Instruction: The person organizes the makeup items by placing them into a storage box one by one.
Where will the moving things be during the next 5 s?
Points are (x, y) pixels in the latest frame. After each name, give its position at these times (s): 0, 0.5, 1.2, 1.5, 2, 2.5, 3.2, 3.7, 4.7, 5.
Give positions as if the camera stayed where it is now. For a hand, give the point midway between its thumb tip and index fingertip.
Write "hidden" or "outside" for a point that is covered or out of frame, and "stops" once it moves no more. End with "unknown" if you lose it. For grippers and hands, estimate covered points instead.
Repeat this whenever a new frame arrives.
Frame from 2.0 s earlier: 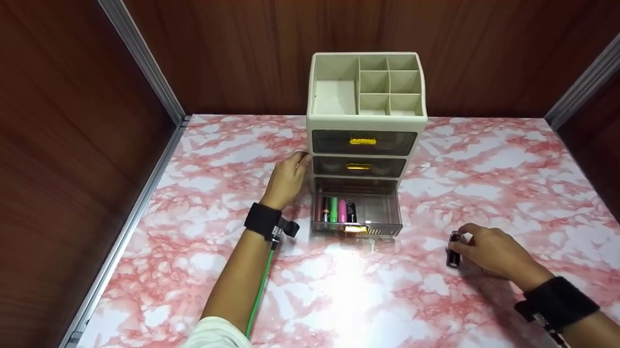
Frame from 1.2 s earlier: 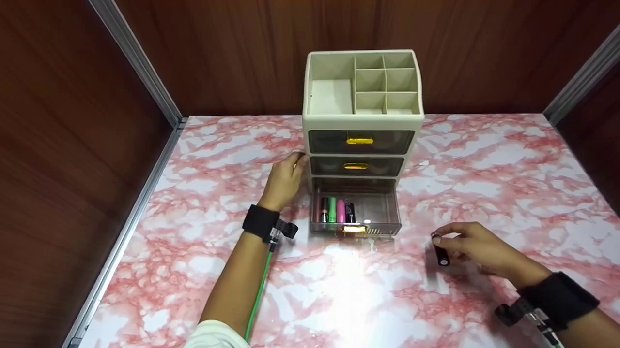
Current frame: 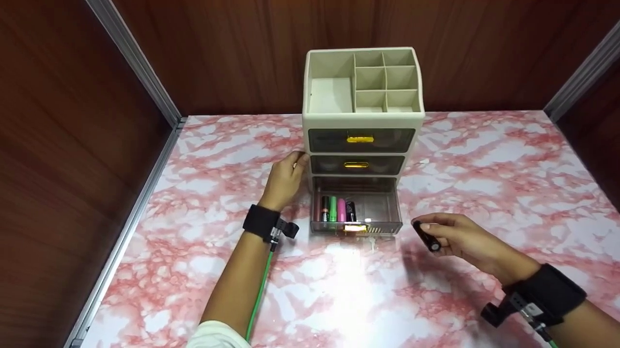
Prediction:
black lipstick tube: (426, 237) (423, 238) (406, 229) (396, 216) (382, 197) (365, 200) (360, 204) stops
right hand: (421, 221) (417, 223) (406, 224) (396, 212) (379, 184) (365, 189) (361, 198) (363, 203) stops

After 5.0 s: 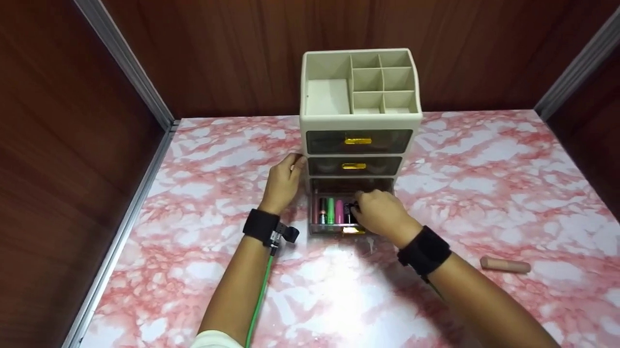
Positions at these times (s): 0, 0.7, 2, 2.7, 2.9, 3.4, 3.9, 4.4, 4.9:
beige makeup tube: (505, 265) (505, 265) (505, 265) (505, 265) (505, 265) (505, 265) (494, 264) (492, 262) (496, 274)
right hand: (362, 204) (364, 209) (406, 213) (459, 222) (477, 225) (503, 246) (508, 254) (504, 253) (501, 259)

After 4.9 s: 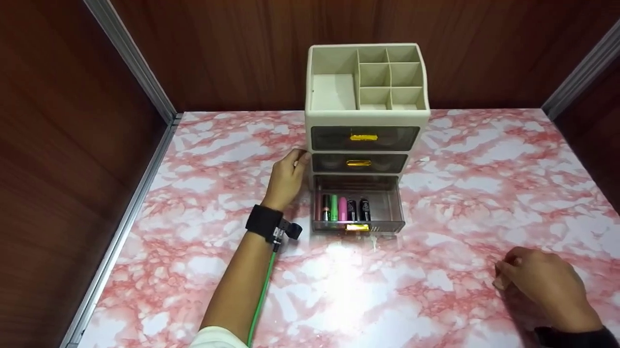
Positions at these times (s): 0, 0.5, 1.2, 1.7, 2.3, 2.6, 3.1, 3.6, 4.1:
beige makeup tube: (504, 276) (508, 259) (491, 243) (422, 258) (431, 235) (430, 223) (414, 206) (392, 193) (378, 196)
right hand: (506, 259) (507, 232) (491, 220) (406, 260) (427, 232) (431, 209) (417, 194) (394, 183) (381, 193)

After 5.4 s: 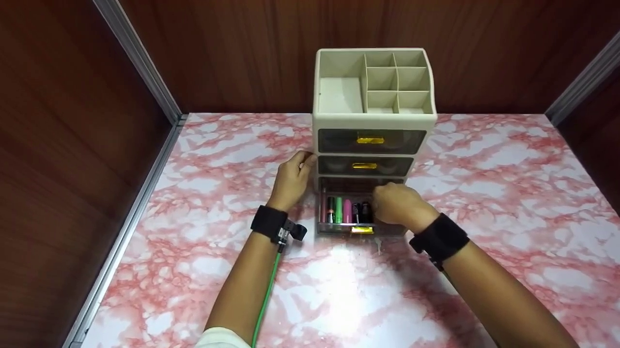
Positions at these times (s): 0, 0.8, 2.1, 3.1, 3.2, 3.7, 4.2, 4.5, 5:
clear plastic drawer with gold handle: (362, 213) (362, 213) (362, 213) (363, 212) (362, 212) (363, 209) (363, 204) (363, 200) (362, 196)
left hand: (322, 154) (322, 154) (319, 183) (324, 226) (325, 226) (324, 223) (324, 216) (324, 210) (325, 201)
right hand: (388, 206) (386, 211) (403, 198) (412, 230) (413, 232) (414, 228) (414, 218) (413, 211) (410, 202)

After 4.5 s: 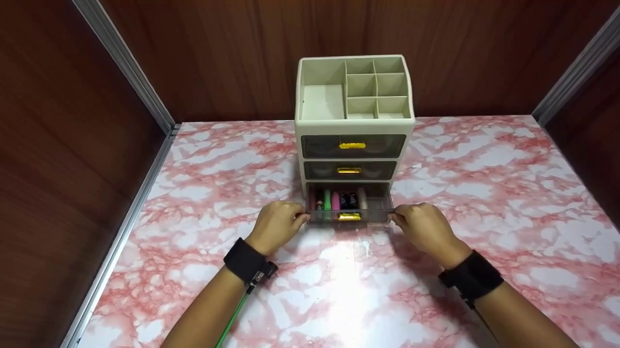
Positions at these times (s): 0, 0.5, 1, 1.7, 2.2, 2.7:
clear plastic drawer with gold handle: (350, 204) (349, 200) (348, 196) (348, 192) stops
left hand: (311, 215) (313, 206) (311, 198) (313, 190) (312, 187) (312, 185)
right hand: (399, 214) (396, 205) (394, 198) (393, 191) (392, 188) (391, 185)

